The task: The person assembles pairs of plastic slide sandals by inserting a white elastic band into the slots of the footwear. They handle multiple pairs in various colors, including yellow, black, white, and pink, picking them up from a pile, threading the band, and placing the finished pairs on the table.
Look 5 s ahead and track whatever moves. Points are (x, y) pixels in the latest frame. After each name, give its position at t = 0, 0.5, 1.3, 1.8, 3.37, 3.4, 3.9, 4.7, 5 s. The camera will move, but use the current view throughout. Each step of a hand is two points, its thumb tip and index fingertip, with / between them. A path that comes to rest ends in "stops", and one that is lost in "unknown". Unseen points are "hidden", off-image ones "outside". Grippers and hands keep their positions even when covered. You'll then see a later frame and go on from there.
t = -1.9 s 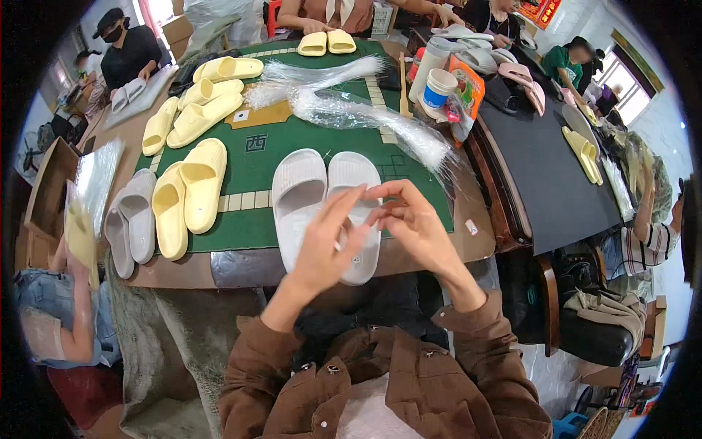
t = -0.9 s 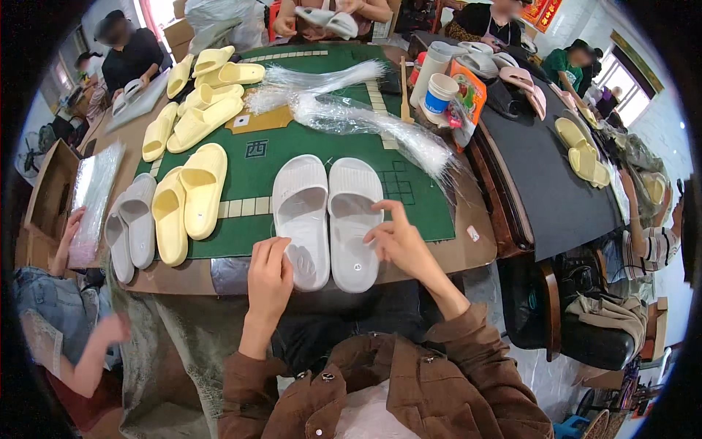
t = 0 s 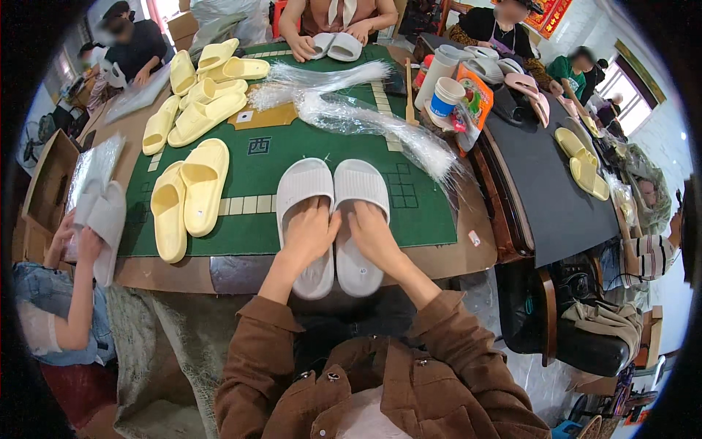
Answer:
light gray slide sandal: (306, 225) (311, 237) (322, 242) (321, 242) (328, 247) stops
light gray slide sandal: (361, 225) (367, 230) (380, 243) stops
thin white plastic band: hidden hidden (348, 169) (322, 168) (349, 163) stops
left hand: (338, 213)/(324, 204) (349, 228)/(331, 222) (362, 229)/(342, 223) (364, 229)/(341, 227) (342, 166)/(343, 165) (342, 166)/(344, 165) (341, 164)/(342, 168) (338, 167)/(341, 168) (336, 167)/(337, 170)
right hand: (353, 215)/(353, 204) (355, 223)/(357, 216) (360, 165)/(364, 161) (329, 151)/(336, 152) (350, 154)/(342, 143) (351, 154)/(343, 141) (353, 159)/(346, 153) (348, 159)/(345, 157) (362, 148)/(355, 145)

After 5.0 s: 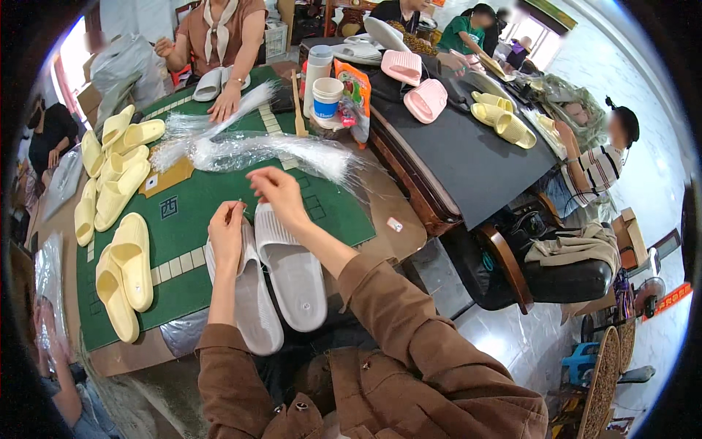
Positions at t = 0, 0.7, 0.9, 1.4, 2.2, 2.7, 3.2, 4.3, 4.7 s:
light gray slide sandal: (248, 288) (248, 288) (248, 288) (221, 276) (118, 284) (99, 300) stops
light gray slide sandal: (291, 266) (291, 266) (313, 260) (288, 255) (152, 252) (120, 261) (121, 267) stops
pink slide sandal: (426, 101) (426, 101) (426, 101) (426, 99) (444, 152) (382, 221) (325, 267) (237, 271) (255, 276)
pink slide sandal: (401, 67) (401, 67) (401, 67) (401, 67) (415, 134) (397, 178) (335, 217) (282, 254) (300, 257)
thin white plastic band: (245, 203) (270, 208) (270, 208) hidden hidden hidden hidden hidden hidden
left hand: (238, 205)/(241, 207) (256, 208)/(258, 203) (316, 279)/(315, 263) (287, 287)/(276, 259) (148, 271)/(138, 254) (130, 273)/(121, 256) (244, 272)/(233, 248) (221, 256)/(214, 226) (238, 264)/(232, 235)
right hand: (255, 179)/(249, 178) (407, 124)/(400, 122) (459, 103)/(456, 99) (407, 127)/(415, 117) (455, 177)/(460, 170) (346, 246)/(341, 237) (259, 276)/(250, 264) (299, 239)/(310, 236) (326, 244)/(331, 236)

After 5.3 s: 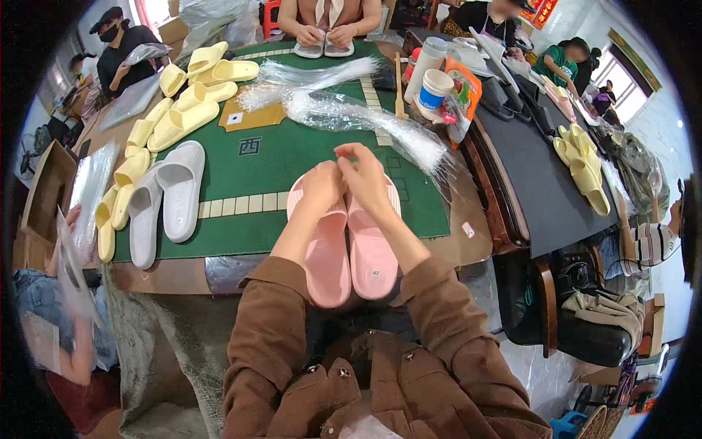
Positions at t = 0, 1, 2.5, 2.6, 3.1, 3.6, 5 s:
thin white plastic band: (342, 162) (327, 159) (344, 152) (344, 151) (342, 153) (321, 156) (316, 165)
left hand: (343, 176)/(337, 177) (330, 166)/(327, 167) (333, 168)/(336, 165) (333, 168)/(337, 165) (334, 168)/(337, 165) (317, 159)/(318, 161) outside
right hand: (342, 158)/(340, 149) (339, 168)/(340, 167) (346, 154)/(344, 157) (345, 155)/(343, 159) (343, 158)/(341, 160) (334, 167)/(333, 168) (337, 166)/(334, 170)

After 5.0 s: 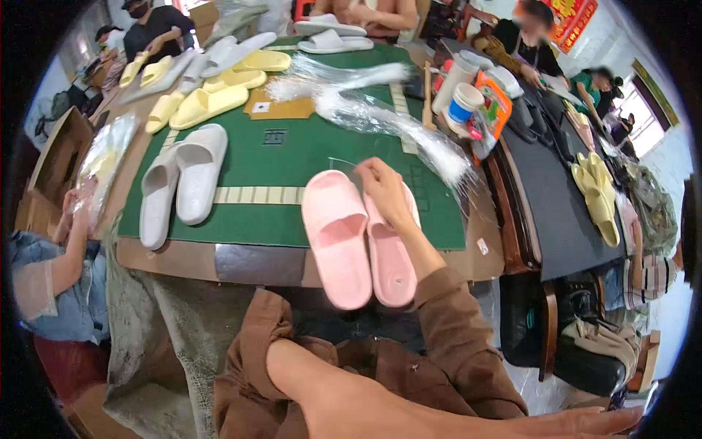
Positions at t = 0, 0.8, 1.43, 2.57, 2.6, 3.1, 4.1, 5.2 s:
pink slide sandal: (338, 236) (338, 236) (341, 230) (164, 183) (163, 183) (177, 184) (182, 172) (182, 172)
pink slide sandal: (392, 246) (392, 246) (395, 234) (197, 178) (195, 178) (205, 174) (200, 168) (200, 168)
yellow slide sandal: hidden hidden (601, 217) (601, 217) (601, 217) (606, 218) (551, 230) (555, 205)
yellow slide sandal: hidden hidden (583, 194) (583, 194) (583, 194) (583, 194) (557, 195) (558, 221)
yellow slide sandal: hidden hidden hidden (593, 179) (593, 179) (593, 179) (593, 179) (579, 180)
thin white plastic band: (344, 162) (376, 152) (359, 169) hidden hidden hidden hidden hidden
left hand: outside (443, 246)/(474, 228) (386, 260)/(392, 217) (180, 192)/(183, 171) (179, 191)/(182, 171) (214, 182)/(215, 169) (459, 248)/(476, 239) (540, 229)/(553, 197)
right hand: (365, 166)/(361, 171) (396, 153)/(389, 157) (439, 209)/(436, 198) (579, 259)/(575, 249) (578, 258)/(576, 248) (595, 219)/(605, 221) (578, 213)/(572, 219) (585, 201)/(584, 198)

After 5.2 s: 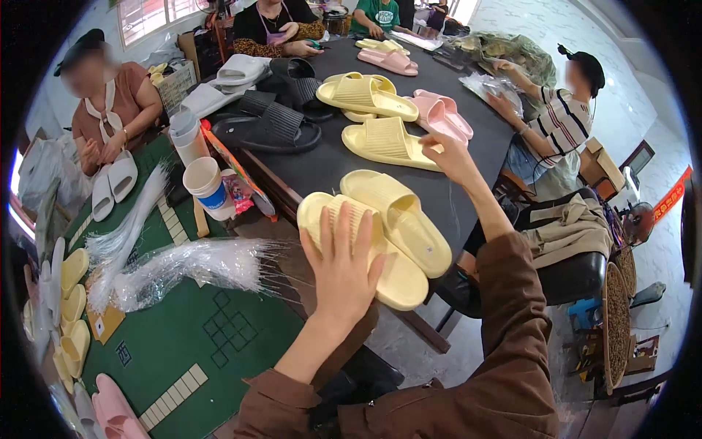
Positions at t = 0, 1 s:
yellow slide sandal: (360, 252) (360, 237)
yellow slide sandal: (393, 145) (411, 175)
yellow slide sandal: (367, 97) (367, 119)
left hand: (379, 257)/(365, 213) (392, 246)/(390, 222)
right hand: (422, 147)/(421, 141) (386, 132)/(384, 122)

